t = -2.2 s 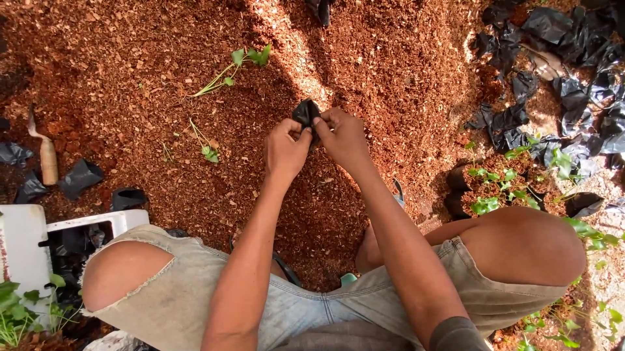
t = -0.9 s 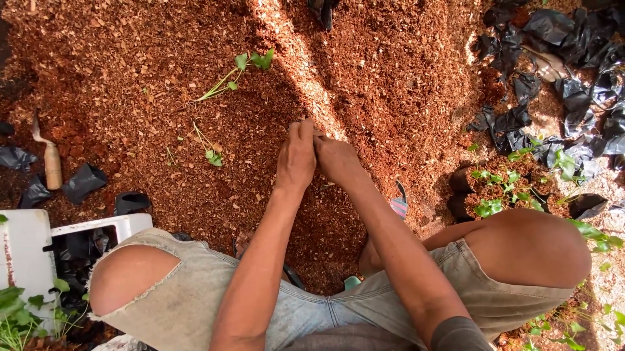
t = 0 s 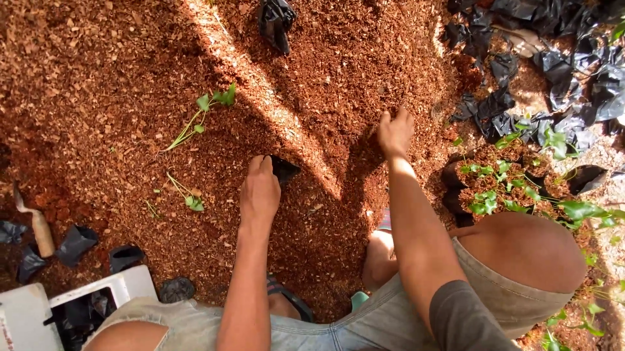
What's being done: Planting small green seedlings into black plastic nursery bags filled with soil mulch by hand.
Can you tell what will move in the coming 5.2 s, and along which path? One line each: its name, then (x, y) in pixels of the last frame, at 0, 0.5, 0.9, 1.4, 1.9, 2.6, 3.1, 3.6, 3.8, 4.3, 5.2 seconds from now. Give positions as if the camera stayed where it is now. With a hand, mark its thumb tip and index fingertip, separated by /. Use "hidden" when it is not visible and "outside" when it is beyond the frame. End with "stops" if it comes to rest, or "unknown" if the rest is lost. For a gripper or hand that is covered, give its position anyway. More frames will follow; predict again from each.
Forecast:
small black plastic nursery bag: (283, 170) (283, 167) (271, 169) (253, 164) (263, 164) (267, 166) (272, 171) (273, 171) (274, 171) (267, 170) (270, 175)
left hand: (270, 177)/(270, 159) (270, 174)/(270, 156) (256, 175)/(255, 157) (238, 172)/(234, 151) (250, 172)/(247, 153) (254, 174)/(252, 156) (261, 177)/(258, 159) (261, 184)/(258, 161) (263, 183)/(260, 161) (260, 186)/(257, 164) (258, 183)/(256, 161)
right hand: (387, 114)/(400, 109) (361, 98)/(358, 96) (334, 84)/(330, 84) (273, 138)/(283, 136) (307, 148)/(300, 149) (311, 175)/(304, 171) (319, 139)/(321, 130) (307, 179)/(304, 162) (292, 153)/(289, 138) (276, 167)/(266, 159) (307, 176)/(304, 164)

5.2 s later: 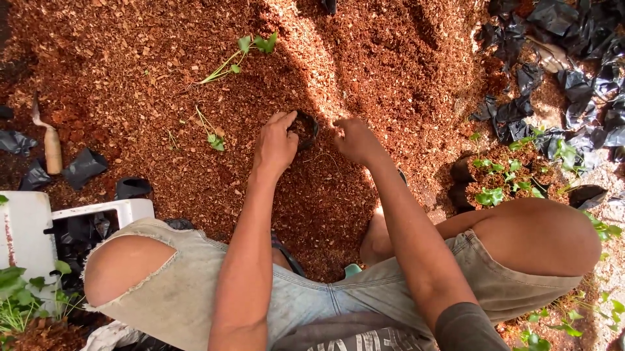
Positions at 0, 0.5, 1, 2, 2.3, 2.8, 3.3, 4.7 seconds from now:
left hand: (291, 135)/(292, 114) (290, 134)/(292, 118) (289, 138)/(292, 119) (289, 144)/(294, 124) (286, 145)/(294, 125) (291, 134)/(280, 116) (289, 134)/(287, 135) (290, 125)/(288, 126)
right hand: (338, 140)/(335, 128) (346, 147)/(345, 146) (396, 83)/(402, 71) (321, 128)/(311, 121) (317, 161)/(311, 154) (322, 145)/(312, 146) (310, 157)/(313, 157) (321, 151)/(305, 135)

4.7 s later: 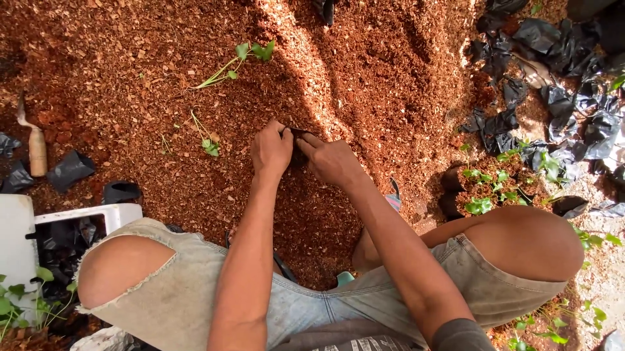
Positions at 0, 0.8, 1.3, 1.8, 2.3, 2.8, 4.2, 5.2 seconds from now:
green seedling with long stems: (237, 60) (237, 60) (245, 57) outside (330, 67) (325, 105) (308, 138) (309, 136)
left hand: (287, 132)/(284, 132) (292, 128)/(288, 129) (233, 102)/(229, 98) (168, 35)/(170, 19) (299, 109)/(297, 104) (275, 133)/(284, 123) (290, 141)/(298, 121) (292, 135)/(301, 128)
right hand: (317, 157)/(301, 141) (306, 173)/(304, 157) (325, 139)/(321, 128) (340, 125)/(334, 111) (319, 106)/(317, 91) (312, 121)/(311, 119) (305, 140)/(297, 136) (303, 144)/(306, 144)

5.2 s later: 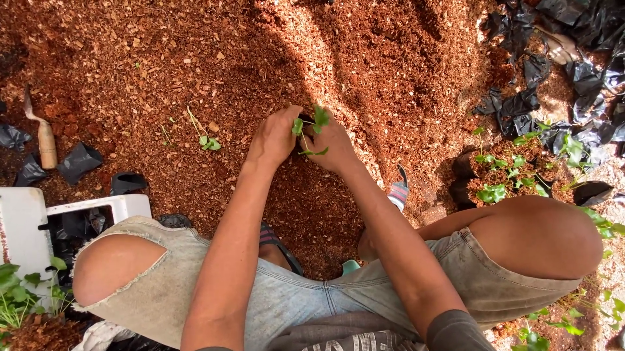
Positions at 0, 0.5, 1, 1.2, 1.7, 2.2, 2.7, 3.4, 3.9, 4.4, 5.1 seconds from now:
green seedling with long stems: (309, 129) (306, 130) (313, 123) (306, 110) (306, 115) (307, 114) (304, 118) (302, 117) (314, 129) (321, 165) (327, 165)
left hand: (294, 127)/(303, 120) (293, 124)/(305, 114) (284, 131)/(302, 113) (288, 131)/(298, 119) (286, 120)/(292, 124) (286, 121)/(293, 125) (283, 124)/(293, 123) (284, 125)/(291, 120) (293, 126)/(300, 125) (302, 146)/(305, 147) (301, 145)/(308, 147)
right hand: (304, 136)/(308, 136) (302, 129)/(301, 133) (314, 110)/(308, 108) (317, 150)/(321, 134) (324, 136)/(325, 131) (318, 143)/(311, 130) (309, 148)/(306, 141) (327, 114)/(318, 121) (326, 161)/(334, 145) (327, 127)/(323, 116) (292, 112)/(286, 115)

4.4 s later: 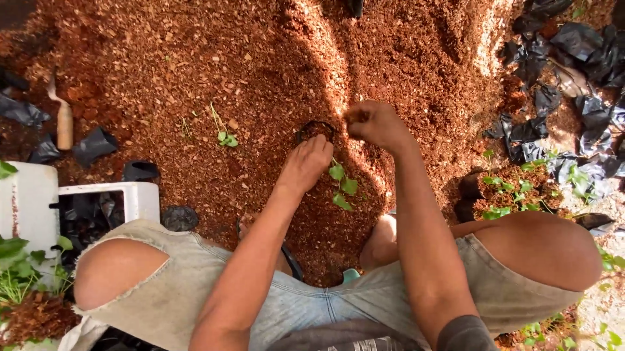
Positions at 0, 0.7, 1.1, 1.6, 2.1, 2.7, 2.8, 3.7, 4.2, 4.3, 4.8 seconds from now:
green seedling with long stems: (336, 171) (342, 171) (342, 169) (329, 134) (334, 155) (330, 144) (331, 133) (326, 159) (334, 126) (334, 126) (324, 120)
left hand: (318, 150)/(321, 152) (318, 150)/(324, 152) (318, 148)/(324, 146) (309, 137)/(310, 134) (303, 147)/(308, 132) (309, 142)/(314, 138) (308, 140)/(313, 137) (309, 142)/(314, 153) (312, 134)/(315, 137) (311, 133)/(316, 135) (308, 132)/(314, 130)
right hand: (347, 134)/(343, 123) (315, 117)/(307, 119) (339, 140)/(334, 130) (334, 137)/(321, 115) (327, 151)/(319, 112) (330, 145)/(324, 138) (333, 141)/(326, 134) (322, 135)/(320, 130) (331, 171)/(338, 155) (335, 175)/(336, 161) (329, 136)/(326, 122)

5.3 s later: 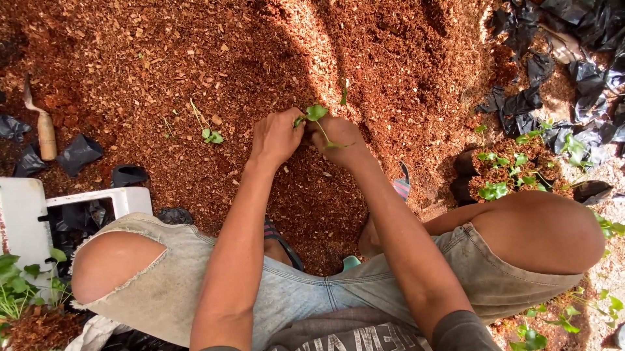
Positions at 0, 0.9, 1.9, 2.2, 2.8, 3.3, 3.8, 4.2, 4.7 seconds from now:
green seedling with long stems: (318, 119) (328, 120) (309, 156) (310, 160) (298, 116) (314, 132) (317, 130) (315, 135) (322, 127)
left hand: (298, 127)/(299, 131) (296, 133)/(301, 117) (304, 134)/(304, 131) (304, 136)/(307, 133) (300, 122)/(299, 119) (295, 131)/(294, 125) (295, 117)/(298, 115) (292, 128)/(289, 111) (295, 130)/(297, 126)
right hand: (318, 137)/(314, 138) (313, 149)/(313, 116) (331, 134)/(326, 130) (318, 112)/(305, 111) (310, 132)/(312, 112) (317, 131)/(309, 112) (317, 130)/(307, 114) (318, 139)/(314, 107) (330, 130)/(320, 118)

